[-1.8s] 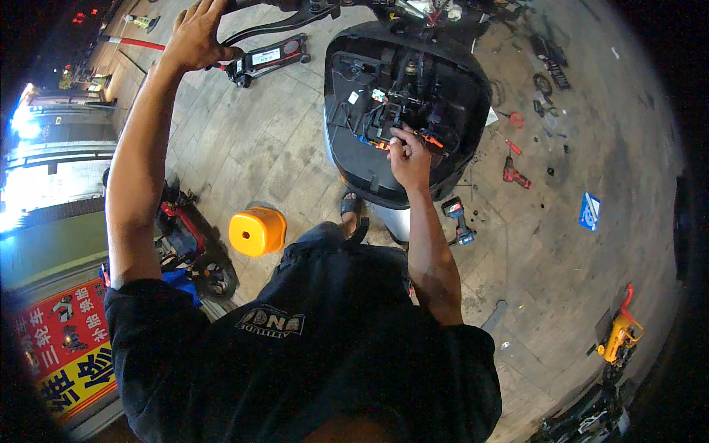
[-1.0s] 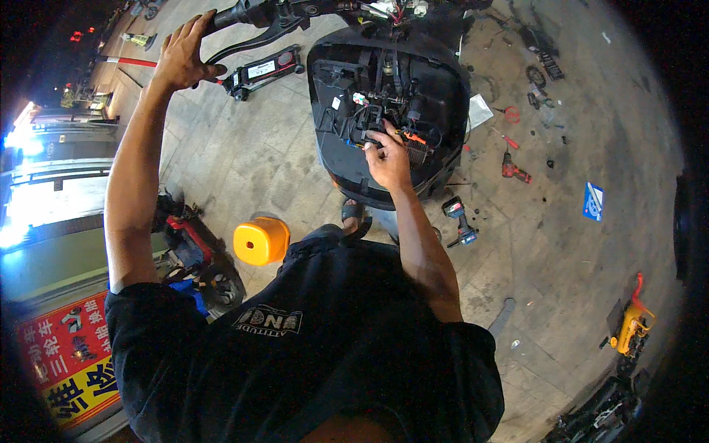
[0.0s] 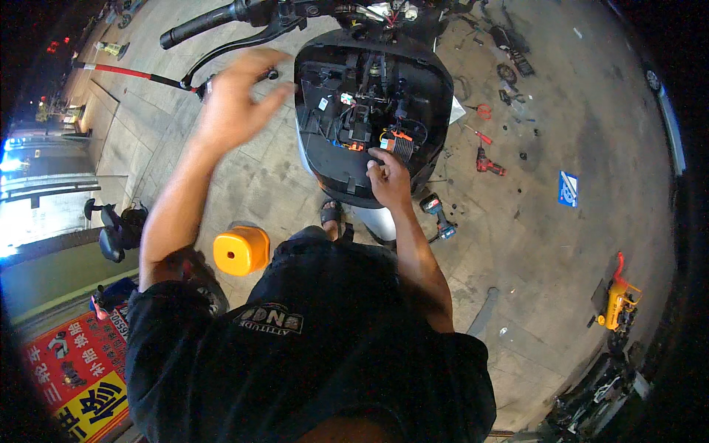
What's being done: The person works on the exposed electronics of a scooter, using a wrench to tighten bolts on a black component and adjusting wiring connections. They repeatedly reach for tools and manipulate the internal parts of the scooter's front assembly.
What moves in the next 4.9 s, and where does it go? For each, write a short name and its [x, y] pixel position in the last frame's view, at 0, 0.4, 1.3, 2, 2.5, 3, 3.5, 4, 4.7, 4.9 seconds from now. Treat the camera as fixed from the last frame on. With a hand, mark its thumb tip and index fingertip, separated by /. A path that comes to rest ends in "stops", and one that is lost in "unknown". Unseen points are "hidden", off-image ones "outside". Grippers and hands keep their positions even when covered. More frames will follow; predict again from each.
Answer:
left hand: [283, 88]/[281, 56] [361, 116]/[364, 108] [359, 107]/[363, 87] [352, 107]/[351, 86] [357, 113]/[353, 101] [356, 106]/[350, 100] [344, 100]/[331, 95] [314, 125]/[303, 118] [316, 206]/[295, 207] [464, 259]/[448, 283]
right hand: [370, 164]/[371, 151] [383, 172]/[382, 165] [407, 244]/[407, 242] [419, 283]/[416, 283] [492, 285]/[488, 289] [497, 285]/[494, 284] [489, 326]/[485, 324] [557, 247]/[552, 247] [550, 126]/[550, 129] [521, 89]/[522, 92]

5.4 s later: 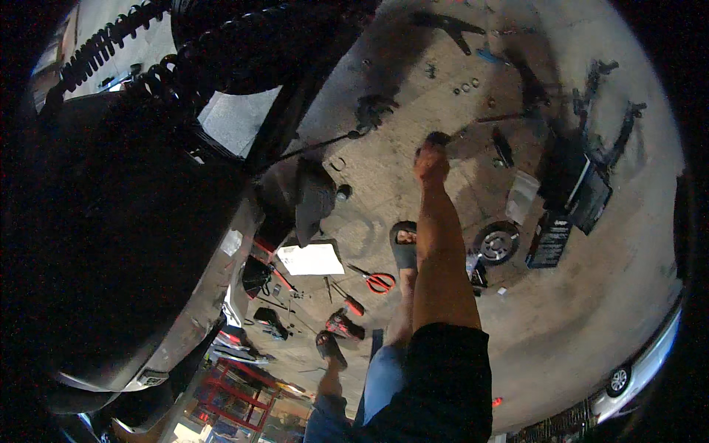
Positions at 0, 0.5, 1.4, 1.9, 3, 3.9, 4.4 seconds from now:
silver ring wrench: hidden [307, 340] [200, 429] [144, 406] [142, 404] [147, 405] [145, 384]
left hand: [358, 354]/[356, 349] [279, 439]/[283, 433] [192, 431]/[191, 425] [132, 401]/[131, 394] [129, 390]/[134, 390] [136, 395]/[140, 392] [143, 386]/[147, 384]
right hand: [418, 152]/[426, 144] [299, 348]/[304, 336] [209, 433]/[212, 430] [151, 412]/[152, 408] [144, 415]/[150, 412] [148, 410]/[146, 406] [149, 390]/[150, 383]

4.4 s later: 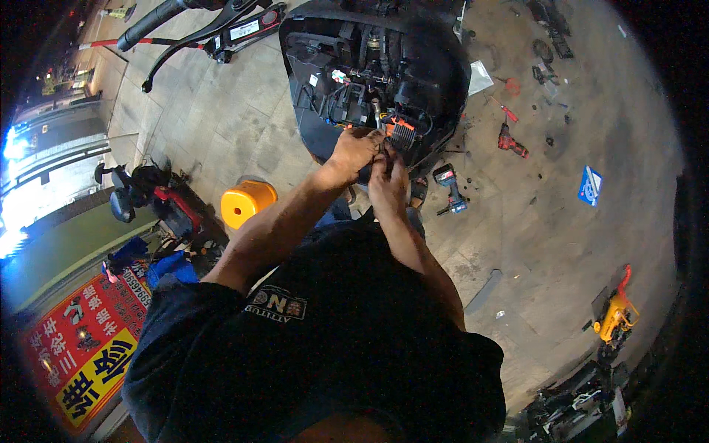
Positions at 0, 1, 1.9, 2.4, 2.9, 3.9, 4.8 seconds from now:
silver ring wrench: [380, 131] [373, 117] [373, 119] [368, 119] [368, 123] stops
left hand: [380, 128]/[383, 135] [370, 128]/[374, 131] [342, 155]/[347, 159] [328, 129]/[332, 131] [311, 175]/[311, 180] [315, 185]/[312, 188] [308, 188]/[307, 193]
right hand: [380, 158]/[380, 151] [370, 135]/[366, 129] [379, 139]/[373, 131] [363, 134]/[355, 132] [362, 135]/[356, 134] [365, 141]/[358, 136] [373, 140]/[360, 138]

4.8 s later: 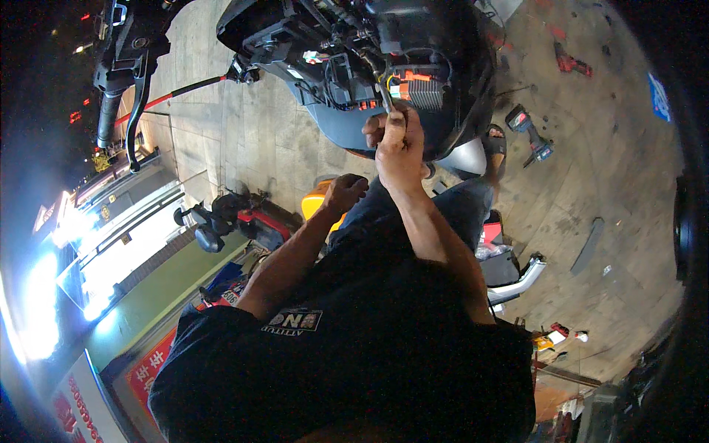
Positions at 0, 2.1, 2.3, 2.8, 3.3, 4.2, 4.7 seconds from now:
right hand: [393, 111]/[380, 114] [391, 107]/[389, 109] [390, 104]/[389, 105] [385, 106]/[382, 107] [401, 102]/[389, 101] [401, 105]/[385, 108] [400, 111]/[380, 109]

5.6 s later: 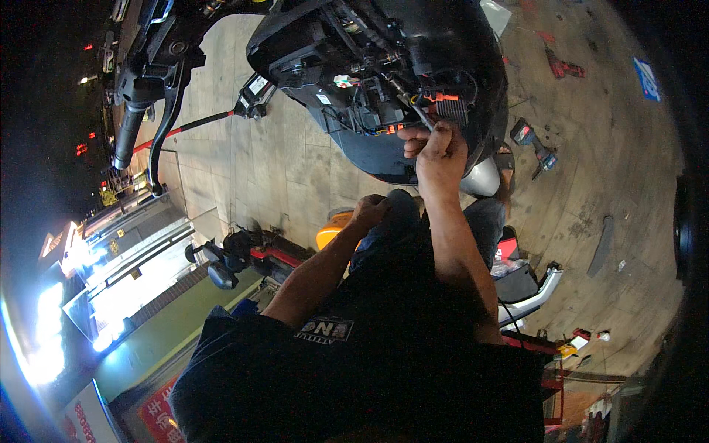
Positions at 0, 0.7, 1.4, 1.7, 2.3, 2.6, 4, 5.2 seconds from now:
silver ring wrench: [421, 114] [415, 114] [443, 177] [535, 261] [552, 337] [579, 341] [501, 413] [505, 414]
left hand: [388, 201]/[389, 206] [394, 198]/[398, 202] [388, 204]/[392, 206] [375, 193]/[376, 194] [426, 188]/[424, 187] [469, 197]/[463, 195] [610, 358]/[610, 354] [605, 384]/[606, 380]
right hand: [440, 117]/[419, 119] [432, 126]/[415, 129] [478, 191]/[462, 194] [527, 290]/[523, 277] [540, 336]/[543, 330] [569, 340]/[571, 334] [505, 409]/[504, 405] [500, 423]/[497, 421]

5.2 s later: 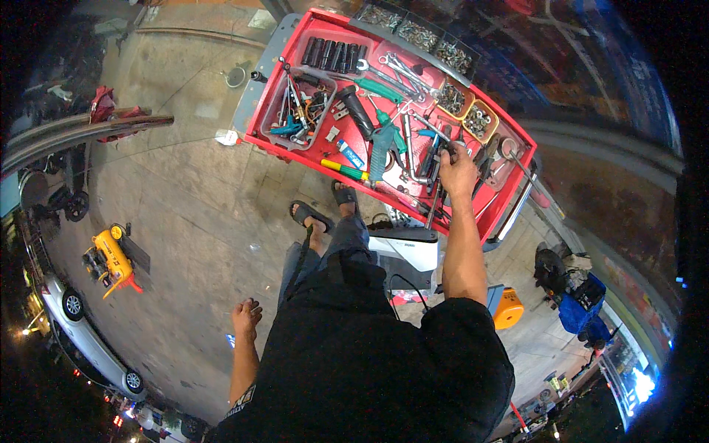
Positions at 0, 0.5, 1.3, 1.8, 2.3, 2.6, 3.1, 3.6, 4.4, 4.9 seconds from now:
dark steel ring wrench: [434, 131] [437, 137] [218, 306] [268, 368] [328, 401] [366, 417] [411, 421] [412, 423] [410, 424] [407, 429]
left hand: [249, 299]/[252, 299] [251, 296]/[255, 297] [319, 342]/[324, 335] [385, 344]/[384, 341] [403, 390]/[403, 386] [414, 406]/[413, 403] [420, 423]/[417, 419] [431, 410]/[429, 406] [430, 416]/[430, 411] [432, 411]/[431, 405]
right hand: [444, 152]/[451, 145] [455, 155]/[463, 154] [213, 321]/[224, 309] [265, 369]/[267, 366] [323, 403]/[323, 401] [366, 419]/[368, 416] [412, 422]/[412, 420] [412, 425]/[413, 423] [410, 426]/[412, 424] [404, 432]/[408, 431]

